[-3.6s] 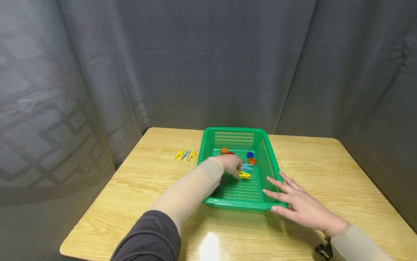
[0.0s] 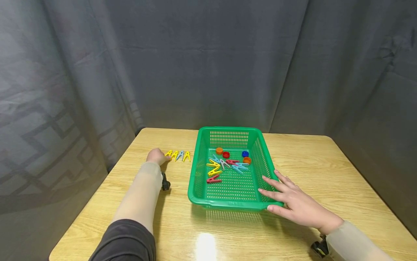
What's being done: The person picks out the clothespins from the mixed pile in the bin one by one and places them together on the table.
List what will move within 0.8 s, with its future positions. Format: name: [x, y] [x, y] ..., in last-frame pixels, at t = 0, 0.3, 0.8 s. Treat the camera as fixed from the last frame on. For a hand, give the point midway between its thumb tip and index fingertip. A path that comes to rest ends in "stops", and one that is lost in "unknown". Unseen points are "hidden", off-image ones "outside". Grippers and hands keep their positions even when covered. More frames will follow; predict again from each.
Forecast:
left hand: [168, 158] [168, 149] unknown

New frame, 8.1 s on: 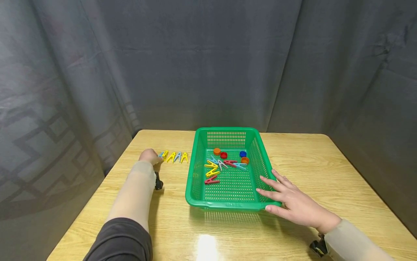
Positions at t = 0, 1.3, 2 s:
left hand: [160, 159] [162, 144] unknown

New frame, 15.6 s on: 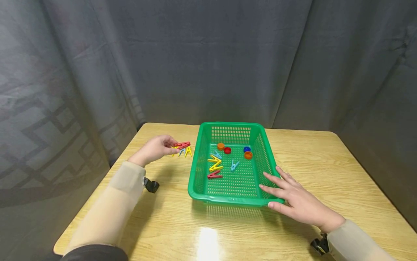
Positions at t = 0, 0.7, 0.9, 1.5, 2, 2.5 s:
red clothespin: [182, 146] [181, 159] [183, 161] stops
left hand: [179, 150] [181, 165] [183, 167] [184, 171] [177, 157] unknown

